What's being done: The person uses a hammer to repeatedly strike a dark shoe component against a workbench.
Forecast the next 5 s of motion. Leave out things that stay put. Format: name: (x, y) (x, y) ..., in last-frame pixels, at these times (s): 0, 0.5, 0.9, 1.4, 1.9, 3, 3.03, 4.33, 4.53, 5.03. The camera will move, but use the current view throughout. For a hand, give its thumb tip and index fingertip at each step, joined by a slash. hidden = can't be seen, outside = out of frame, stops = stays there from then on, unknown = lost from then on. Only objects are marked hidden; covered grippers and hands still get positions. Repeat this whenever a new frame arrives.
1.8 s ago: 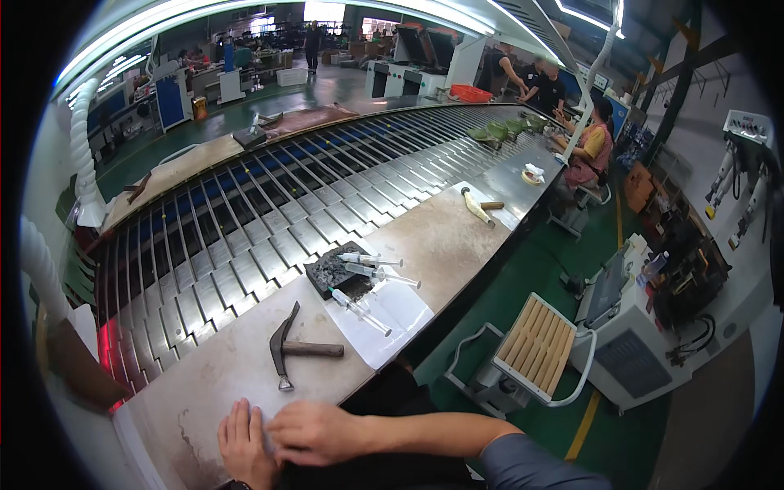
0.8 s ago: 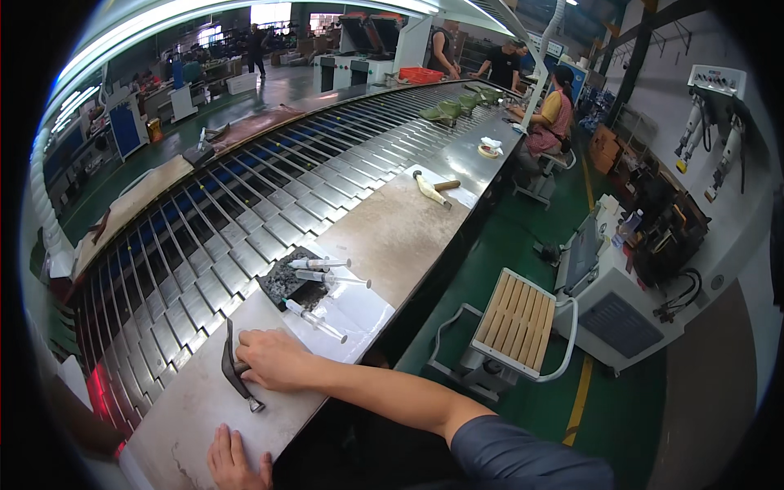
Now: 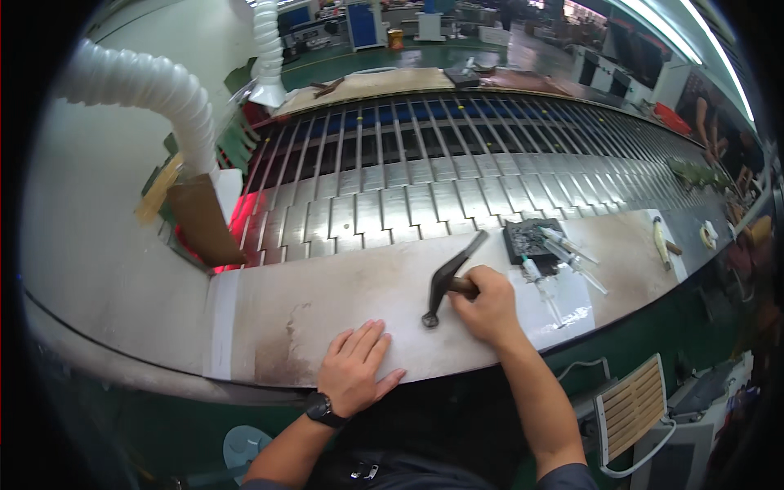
dark steel cobbler's hammer with wooden handle: (447, 282) (447, 284) (418, 308) (410, 277) (402, 277) (414, 264) (413, 262) (404, 300) (408, 294) (417, 291)
left hand: (399, 368)/(386, 333) (387, 369)/(375, 333) (381, 367)/(372, 333) (380, 366)/(373, 333) (377, 367)/(370, 334) stops
right hand: (452, 290)/(464, 285) (446, 283)/(463, 277) (429, 289)/(445, 286) (433, 287)/(452, 281) (418, 296)/(436, 283) (424, 291)/(443, 290) (424, 290)/(443, 288) (425, 288)/(439, 290) (428, 284)/(442, 288) (432, 291)/(443, 288)

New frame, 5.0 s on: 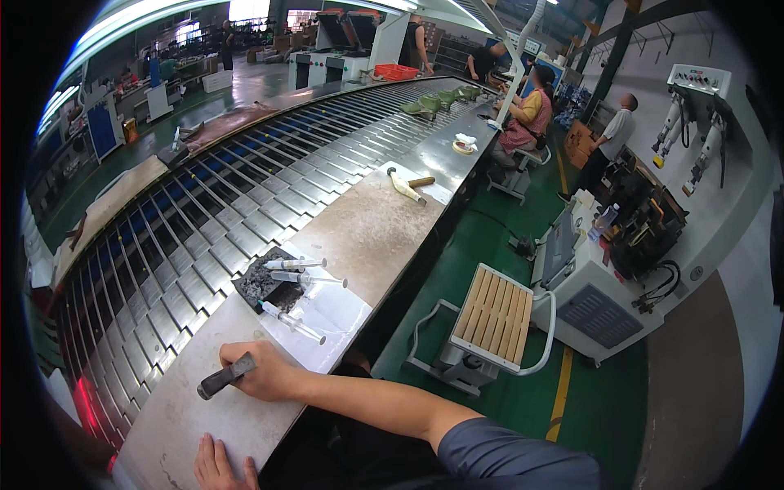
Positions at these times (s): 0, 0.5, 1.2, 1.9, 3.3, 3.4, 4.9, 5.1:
dark steel cobbler's hammer with wooden handle: (224, 376) (216, 375) (211, 372) (210, 369) (228, 385) (232, 397) (229, 388) (203, 406)
right hand: (228, 370)/(232, 362) (222, 374)/(228, 361) (223, 378)/(230, 361) (218, 381)/(228, 367) (216, 380)/(229, 369) (219, 386)/(230, 375) (231, 384)/(234, 372) (221, 406)/(223, 387)

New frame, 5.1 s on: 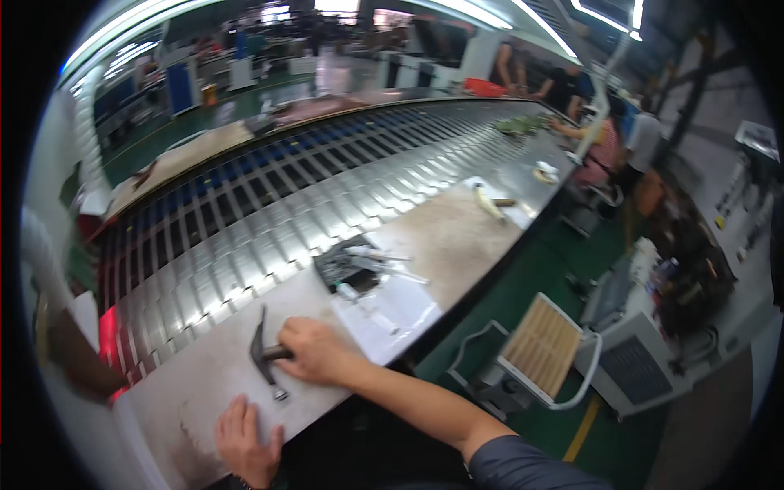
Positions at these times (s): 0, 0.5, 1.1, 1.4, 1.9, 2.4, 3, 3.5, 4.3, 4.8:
dark steel cobbler's hammer with wooden handle: (263, 354) (295, 321) (278, 339) (276, 346) (283, 344) (282, 390) (260, 353) (292, 347) (294, 343) (265, 347)
right hand: (283, 358)/(292, 342) (286, 332)/(300, 321) (287, 339)/(295, 328) (285, 350)/(294, 336) (280, 349)/(294, 334) (278, 363)/(287, 349) (278, 359)/(286, 341) (288, 344)/(297, 333) (290, 351)/(296, 339) (280, 353)/(285, 336)

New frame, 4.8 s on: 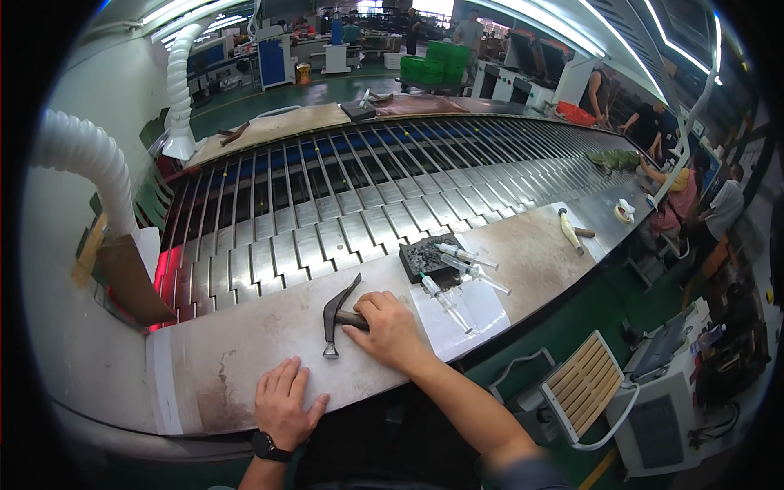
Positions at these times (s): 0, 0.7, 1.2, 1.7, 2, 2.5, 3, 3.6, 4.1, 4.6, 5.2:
dark steel cobbler's hammer with wooden handle: (336, 315) (360, 319) (342, 347) (342, 347) (342, 347) (340, 348) (339, 348) stops
right hand: (349, 323)/(358, 309) (356, 323)/(366, 314) (348, 332)/(355, 327) unknown

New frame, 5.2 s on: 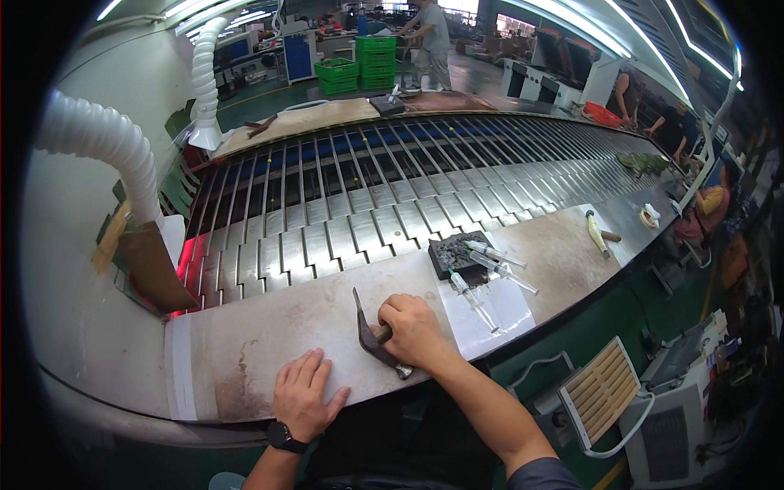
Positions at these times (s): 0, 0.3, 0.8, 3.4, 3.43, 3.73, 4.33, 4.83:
dark steel cobbler's hammer with wooden handle: (371, 339) (372, 340) (374, 342) (365, 341) (364, 339) (362, 324) (364, 315) (354, 303)

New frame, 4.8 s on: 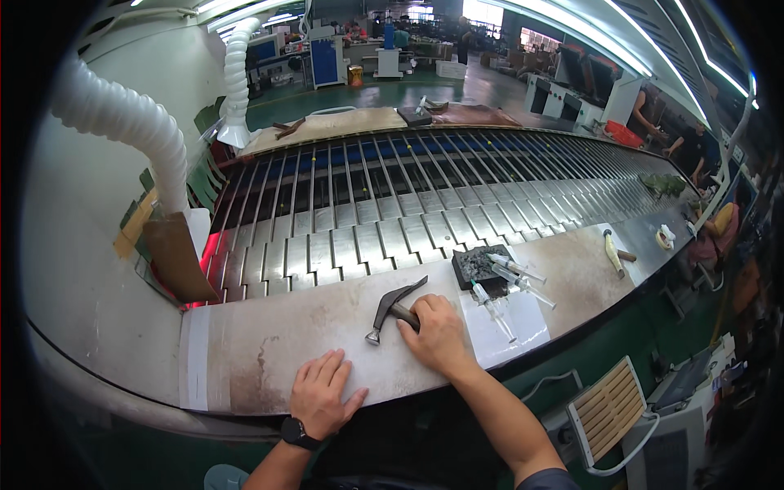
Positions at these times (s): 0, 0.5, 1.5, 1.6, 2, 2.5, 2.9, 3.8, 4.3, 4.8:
dark steel cobbler's hammer with wooden handle: (391, 305) (420, 325) (398, 294) (388, 297) (412, 313) (375, 325) (406, 321) (389, 329) (376, 312) (396, 315)
right hand: (402, 320)/(415, 312) (410, 320)/(418, 318) (402, 315)/(414, 306) (397, 318)/(411, 308) (411, 310)/(421, 302) (387, 330)/(398, 317) (396, 318)/(409, 303) (382, 328)/(403, 326) (386, 323)/(398, 311) (392, 324)/(401, 316)

